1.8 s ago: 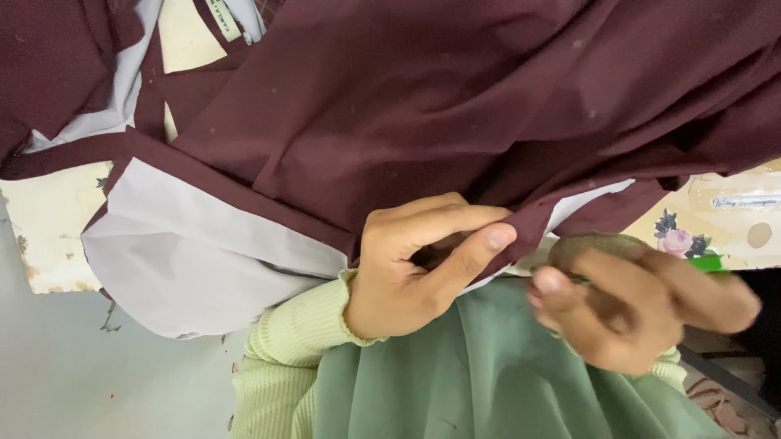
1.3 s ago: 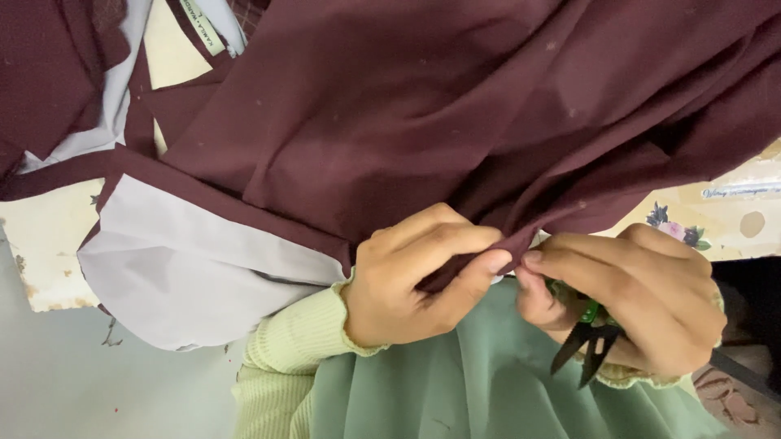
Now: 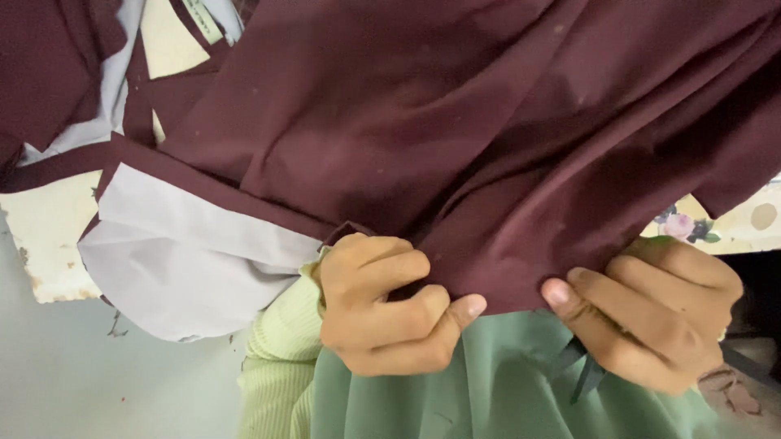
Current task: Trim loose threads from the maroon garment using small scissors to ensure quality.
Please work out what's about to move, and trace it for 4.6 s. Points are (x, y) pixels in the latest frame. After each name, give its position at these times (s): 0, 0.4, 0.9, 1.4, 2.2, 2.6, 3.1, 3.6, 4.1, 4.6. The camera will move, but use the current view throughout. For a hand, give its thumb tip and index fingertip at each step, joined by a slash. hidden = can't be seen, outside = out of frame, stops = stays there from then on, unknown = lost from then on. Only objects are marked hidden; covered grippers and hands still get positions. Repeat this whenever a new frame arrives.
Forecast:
maroon garment with pale gray lining: (409, 140) (407, 135) (406, 137) (411, 138) (412, 141) (412, 139) (416, 141) (411, 139) (414, 139) (440, 142)
small green-handled thread scissors: (593, 356) (658, 267) (586, 282) (605, 270) (586, 351) (663, 337) (628, 342) (681, 331) (692, 305) outside
left hand: (479, 287)/(436, 321) (497, 271)/(498, 254) (487, 270)/(493, 271) (528, 295)/(518, 273) (532, 299)/(531, 275) (523, 293)/(522, 277) (533, 291)/(519, 270) (516, 284)/(507, 261) (526, 285)/(516, 259) (475, 268)/(488, 265)
right hand: (564, 272)/(563, 292) (550, 269)/(608, 204) (610, 263)/(601, 257) (613, 257)/(618, 242) (542, 302)/(555, 282) (579, 297)/(599, 285) (547, 287)/(573, 276) (652, 322)/(622, 309) (633, 251)/(650, 273) (688, 268)/(706, 278)

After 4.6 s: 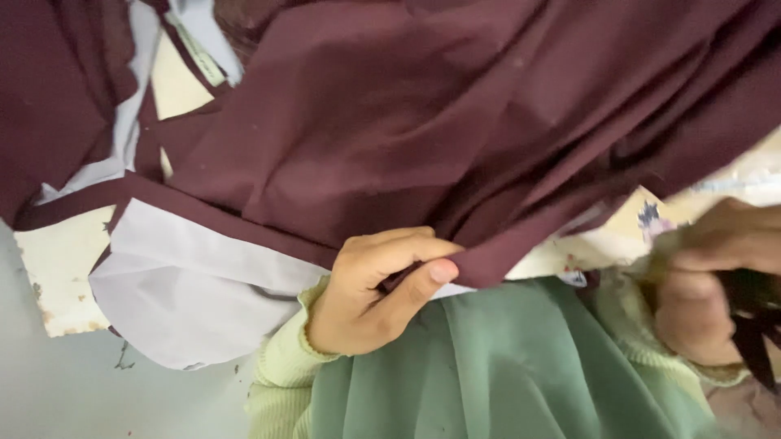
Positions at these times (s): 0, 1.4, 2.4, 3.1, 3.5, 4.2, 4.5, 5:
maroon garment with pale gray lining: (409, 152) (400, 160) (392, 156) (390, 150) (399, 157) (405, 161) (397, 163) (395, 164)
small green-handled thread scissors: (754, 311) (714, 340) hidden (717, 205) (605, 280) (620, 306) (564, 279) (585, 271)
left hand: (448, 266)/(462, 263) (449, 272)/(464, 264) (422, 263)/(429, 257) (306, 276)/(341, 255) (503, 355)/(512, 244) (519, 312)/(524, 270) (521, 295)/(534, 289) (519, 284)/(533, 279)
right hand: (663, 257)/(681, 266) (618, 312)/(662, 340) outside/(736, 227) (657, 203)/(654, 171) (527, 290)/(526, 288) (576, 320)/(593, 284) (565, 262)/(567, 260) (547, 257)/(547, 263)

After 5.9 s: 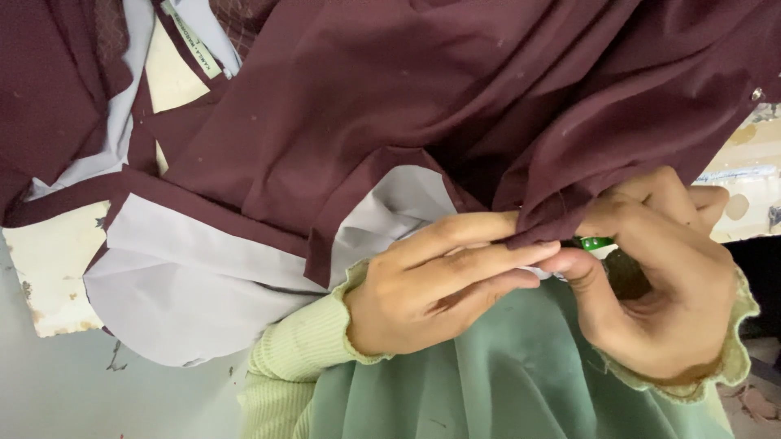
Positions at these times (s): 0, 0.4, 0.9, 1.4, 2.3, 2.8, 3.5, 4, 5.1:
maroon garment with pale gray lining: (403, 149) (410, 133) (395, 131) (397, 145) (367, 158) (380, 122) (335, 122) (359, 128) (440, 135)
small green-handled thread scissors: (589, 244) (601, 283) (642, 269) (578, 363) outside (750, 171) (502, 250) (585, 160) (675, 254)
left hand: (528, 273)/(536, 246) (495, 271)/(466, 170) (474, 249)/(494, 257) (447, 265)/(491, 287) (254, 283)/(297, 270) (259, 177)/(303, 183) (364, 184)/(334, 187) (337, 190)/(318, 203) (543, 279)/(565, 266)
right hand: (555, 243)/(553, 232) (506, 269)/(501, 255) (566, 329)/(571, 211) (525, 385)/(495, 343) (744, 173)/(697, 152) (668, 132)/(686, 113) (428, 256)/(426, 228) (495, 170)/(576, 84) (610, 227)/(590, 191)

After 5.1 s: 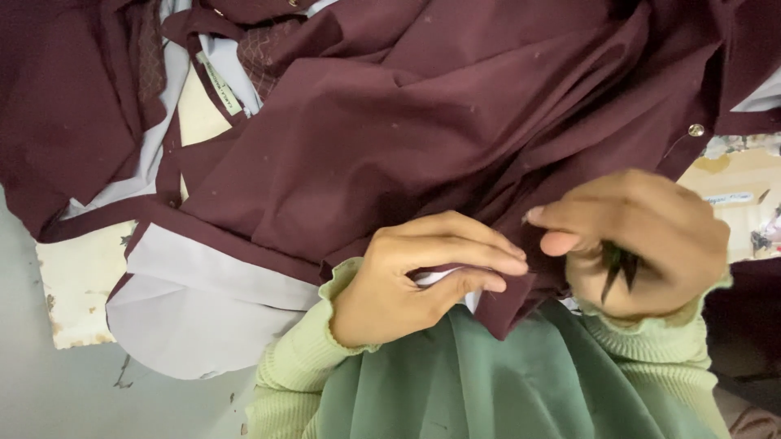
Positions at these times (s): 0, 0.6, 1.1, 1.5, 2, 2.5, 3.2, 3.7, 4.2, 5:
maroon garment with pale gray lining: (415, 159) (385, 156) (386, 156) (397, 158) (413, 167) (405, 160) (419, 162) (413, 159) (399, 152) (401, 155)
small green-handled thread scissors: (617, 260) (539, 225) (565, 276) (573, 309) hidden hidden (600, 281) (634, 312) (664, 277) (560, 223)
left hand: (504, 280)/(518, 266) (478, 256)/(489, 238) (466, 239)/(465, 229) (465, 248)/(469, 243) (394, 218)/(391, 208) (195, 254)/(189, 263) (470, 255)/(479, 249) (495, 273)/(502, 262) (458, 242)/(463, 237) (459, 259)/(472, 254)
right hand: (565, 238)/(546, 207) (510, 247)/(511, 232) (513, 284)/(526, 224) (474, 323)/(510, 246) (693, 122)/(735, 129) (724, 175)/(690, 161) (541, 254)/(518, 239) (574, 288)/(551, 283) (655, 304)/(716, 324) (535, 241)/(537, 205)

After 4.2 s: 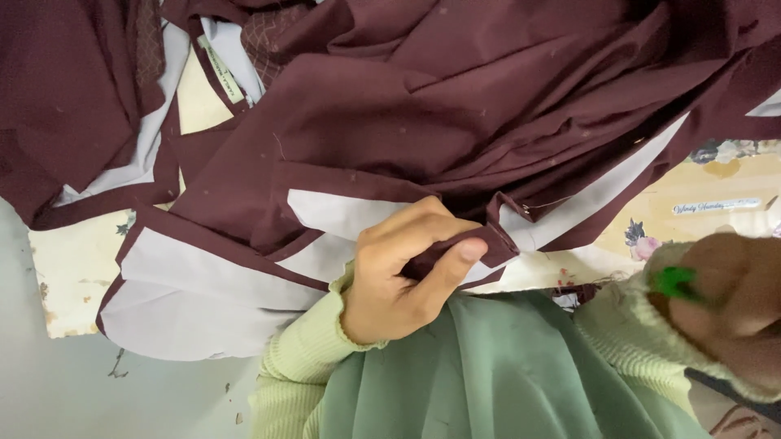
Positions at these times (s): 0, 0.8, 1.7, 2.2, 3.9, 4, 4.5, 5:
small green-handled thread scissors: (677, 283) (581, 227) (716, 284) (585, 277) (651, 252) (728, 284) (694, 357) (547, 266)
left hand: (475, 245)/(479, 240) (477, 264)/(489, 257) (474, 290)/(496, 300) (482, 283)/(503, 286) (498, 277)/(504, 264) (496, 277)/(506, 265) (495, 269)/(502, 265) (498, 275)/(506, 271)
right hand: (667, 309)/(730, 333) (553, 246)/(557, 208) (635, 299)/(633, 248) (570, 272)/(559, 262) (730, 277)/(672, 262) (692, 278)/(654, 253) (661, 385)/(610, 319) (554, 280)/(540, 251)

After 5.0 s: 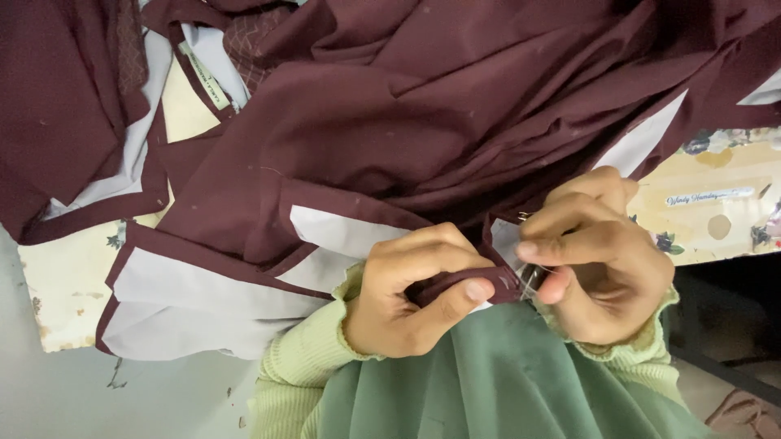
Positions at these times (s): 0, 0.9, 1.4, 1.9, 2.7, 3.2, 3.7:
maroon garment with pale gray lining: (409, 152) (393, 149) (396, 152) (397, 154) (392, 154) (383, 153) (380, 153)
small green-handled thread scissors: (537, 271) (580, 248) (575, 267) (645, 283) (559, 314) (538, 305) (731, 232)
left hand: (486, 282)/(495, 276) (465, 287)/(492, 296) (475, 293)/(500, 299) (496, 289)/(495, 288) (464, 244)/(461, 273) (458, 247)/(484, 239) (452, 250)/(475, 252)
right hand: (545, 286)/(530, 254) (592, 267)/(577, 221) (556, 277)/(552, 247) (566, 307)/(532, 252) (508, 296)/(501, 292) (504, 278)/(476, 266) (710, 181)/(701, 182)

